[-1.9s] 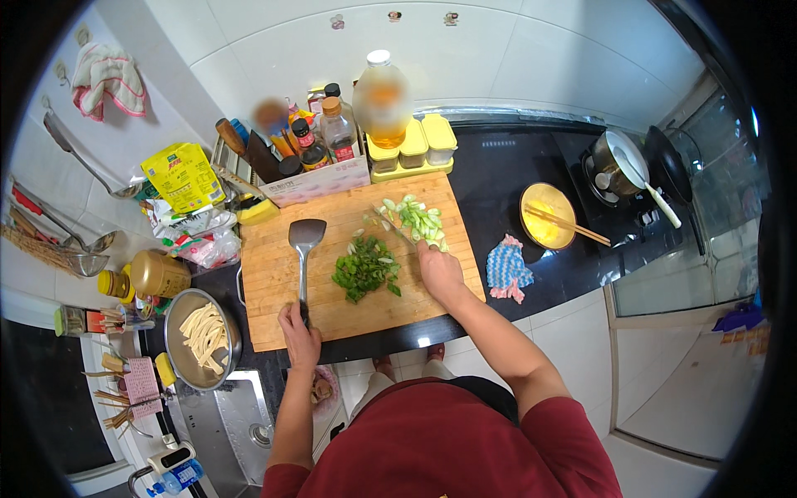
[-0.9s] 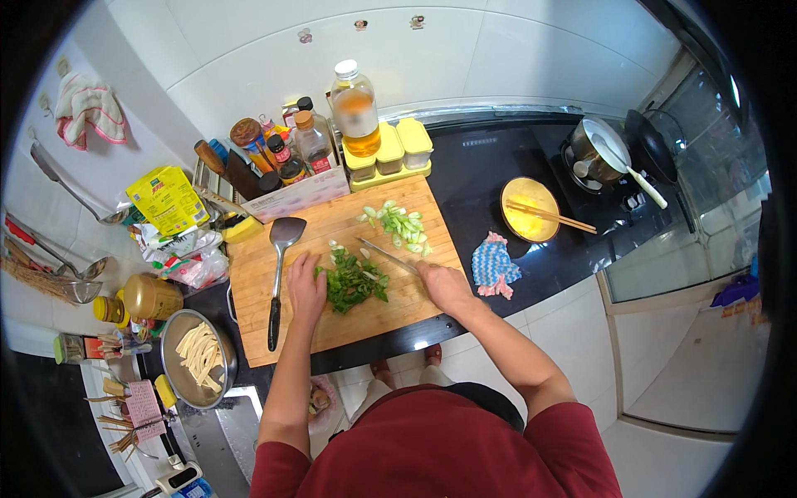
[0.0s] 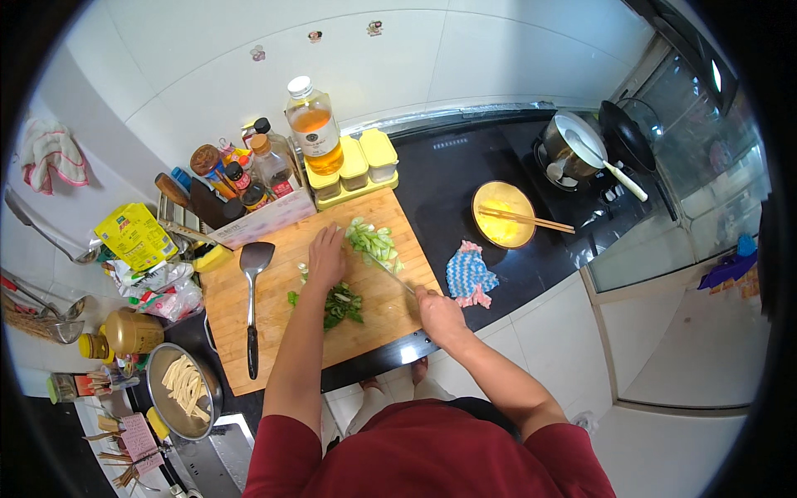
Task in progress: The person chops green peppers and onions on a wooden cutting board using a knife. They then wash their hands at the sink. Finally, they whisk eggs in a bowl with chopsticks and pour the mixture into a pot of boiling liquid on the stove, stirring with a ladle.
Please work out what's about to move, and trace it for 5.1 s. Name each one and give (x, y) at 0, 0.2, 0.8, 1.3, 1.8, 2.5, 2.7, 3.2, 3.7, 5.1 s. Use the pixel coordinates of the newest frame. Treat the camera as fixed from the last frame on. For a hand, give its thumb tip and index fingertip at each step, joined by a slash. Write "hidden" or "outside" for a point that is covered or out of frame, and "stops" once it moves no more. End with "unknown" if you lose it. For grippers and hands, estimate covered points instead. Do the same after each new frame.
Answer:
cleaver with wooden handle: (396, 278) (393, 284) (399, 291) (405, 281) (382, 271) (341, 266) (332, 281) (388, 271) (393, 260) (389, 285)
pile of chopped green peppers: (339, 305) (339, 305) (339, 305) (339, 305) (339, 305) (327, 293) (324, 296) (326, 298) (330, 296) (307, 300)
left hand: (338, 251)/(342, 232) (336, 266)/(342, 255) (352, 262)/(352, 254) (359, 262)/(362, 254) (325, 269)/(325, 258) (365, 326)/(321, 297) (350, 314)/(310, 287) (345, 321)/(310, 291) (308, 294)/(279, 278) (374, 298)/(360, 283)
right hand: (426, 303)/(424, 297) (423, 305)/(420, 300) (433, 317)/(431, 311) (437, 309)/(434, 304) (409, 301)/(409, 294) (368, 290)/(367, 283) (364, 304)/(361, 297) (423, 284)/(419, 279) (421, 284)/(420, 279) (424, 304)/(422, 298)

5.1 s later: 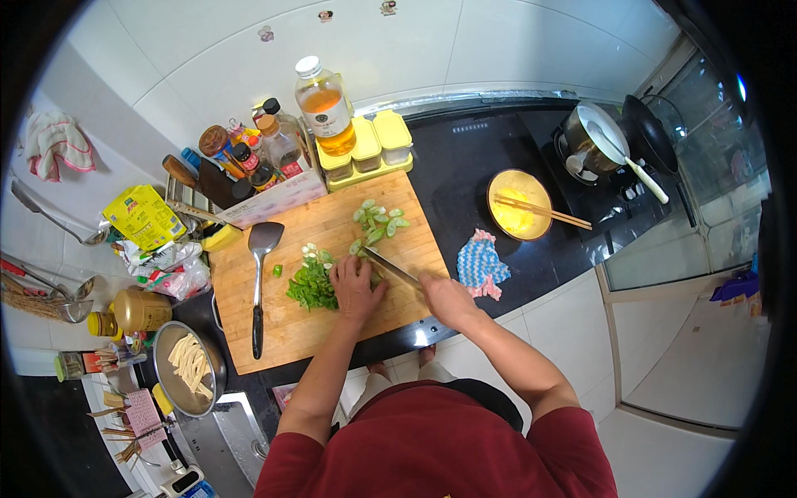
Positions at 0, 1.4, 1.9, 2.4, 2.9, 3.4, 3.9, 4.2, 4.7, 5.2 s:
cleaver with wooden handle: (397, 270) (412, 262) (418, 269) (406, 262) (408, 268) stops
left hand: (382, 282)/(368, 267) (376, 285)/(377, 276) (351, 286)/(349, 276) (279, 280)/(280, 270) (284, 283)/(279, 270) (223, 390)/(240, 359) (300, 431)/(309, 424) (292, 426)/(301, 417) (245, 445)/(253, 422) outside/(228, 486)
right hand: (432, 292)/(430, 285) (434, 293)/(438, 282) (437, 298)/(438, 289) (423, 289)/(424, 279) (390, 313)/(390, 300) (335, 358)/(329, 355) (337, 376)/(324, 359) (304, 427)/(289, 415) (287, 437)/(269, 427) (220, 468)/(202, 461)

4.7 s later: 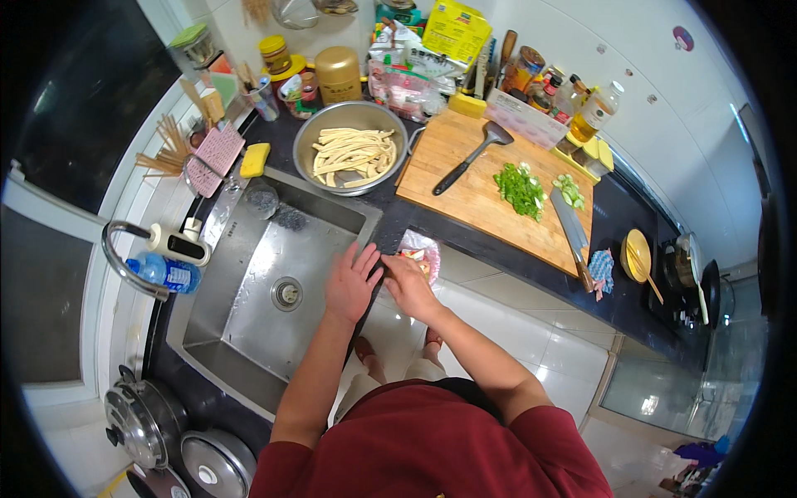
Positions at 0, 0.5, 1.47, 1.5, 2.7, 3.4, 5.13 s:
left hand: (336, 254)/(360, 244) (207, 326)/(229, 292) (245, 296)/(248, 293) (244, 297)/(247, 294) (239, 300)/(254, 286) (253, 290)/(260, 286) (278, 280)/(279, 266)
right hand: (389, 280)/(385, 257) (254, 262)/(243, 240) (245, 283)/(243, 283) (247, 290)/(245, 291) (221, 231)/(226, 225) (209, 214)/(211, 218) (284, 277)/(278, 263)

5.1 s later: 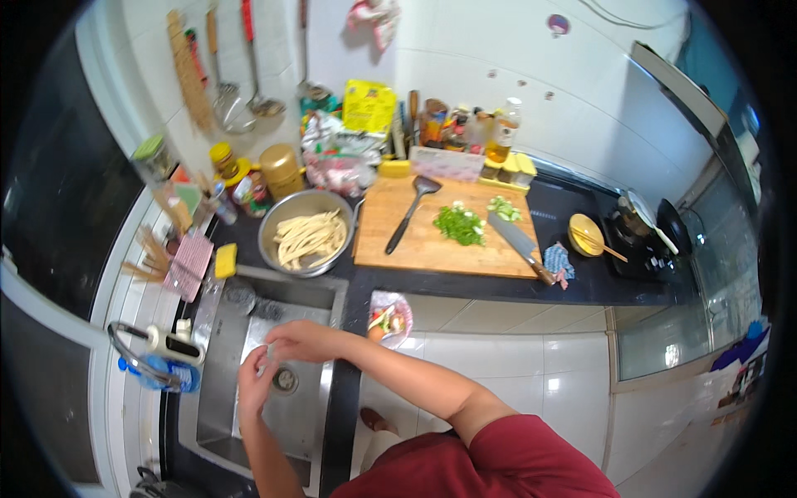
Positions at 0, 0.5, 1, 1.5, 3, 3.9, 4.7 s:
blue checked cloth with pink edge: (558, 263) (558, 263) (558, 263) (552, 259) (557, 273) (529, 276) (559, 285)
left hand: (273, 359)/(271, 348) (430, 318)/(418, 302) (544, 270)/(543, 261) (547, 263)/(544, 256) (562, 266)/(561, 265) (586, 252)/(587, 251) (576, 258)/(577, 251)
right hand: (279, 350)/(270, 341) (468, 308)/(468, 296) (558, 264)/(557, 260) (544, 279)/(546, 263) (555, 275)/(554, 273) (557, 261)/(551, 265) (637, 248)/(644, 237)

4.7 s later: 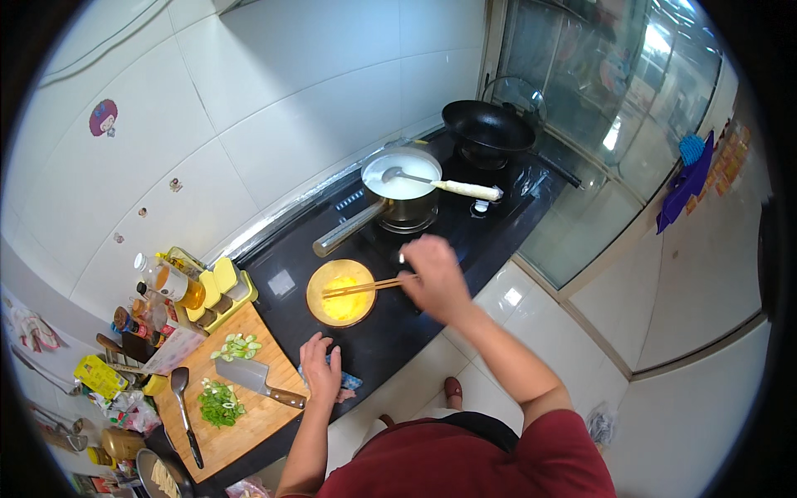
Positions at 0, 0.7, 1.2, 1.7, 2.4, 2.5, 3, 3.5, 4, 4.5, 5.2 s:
blue checked cloth with pink edge: (346, 385) (320, 374) stops
metal ladle with cream handle: (440, 183) (448, 177) (442, 190) (444, 177) (448, 177) (454, 173) (463, 168) (436, 184) (454, 165) (438, 185) (461, 165)
left hand: (335, 350)/(330, 342) (382, 320)/(376, 317) (374, 315)/(368, 312) unknown
right hand: (404, 279)/(403, 254) (477, 190)/(471, 184) (468, 197)/(455, 189) (468, 190)/(463, 183) (481, 179)/(471, 181) (488, 177)/(477, 178) (502, 184)/(488, 171) (465, 193)/(449, 184) (480, 173)/(473, 170) (470, 172)/(462, 179) (499, 167)/(488, 169)

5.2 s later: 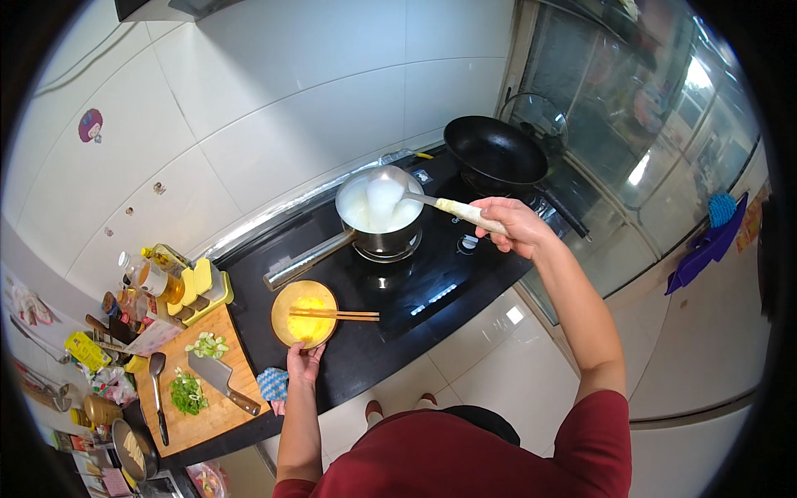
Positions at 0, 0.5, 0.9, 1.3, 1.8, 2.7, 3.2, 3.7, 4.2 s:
metal ladle with cream handle: (437, 203) (442, 187) (440, 211) (442, 227) (459, 221) (457, 217) stops
right hand: (483, 211)/(471, 210) (489, 228)/(481, 199) (487, 257)/(475, 221) (486, 272)/(470, 237) (504, 255)/(489, 227) (494, 231)/(493, 223) (490, 226)/(487, 220) (488, 234)/(487, 201) (398, 354)/(390, 332)

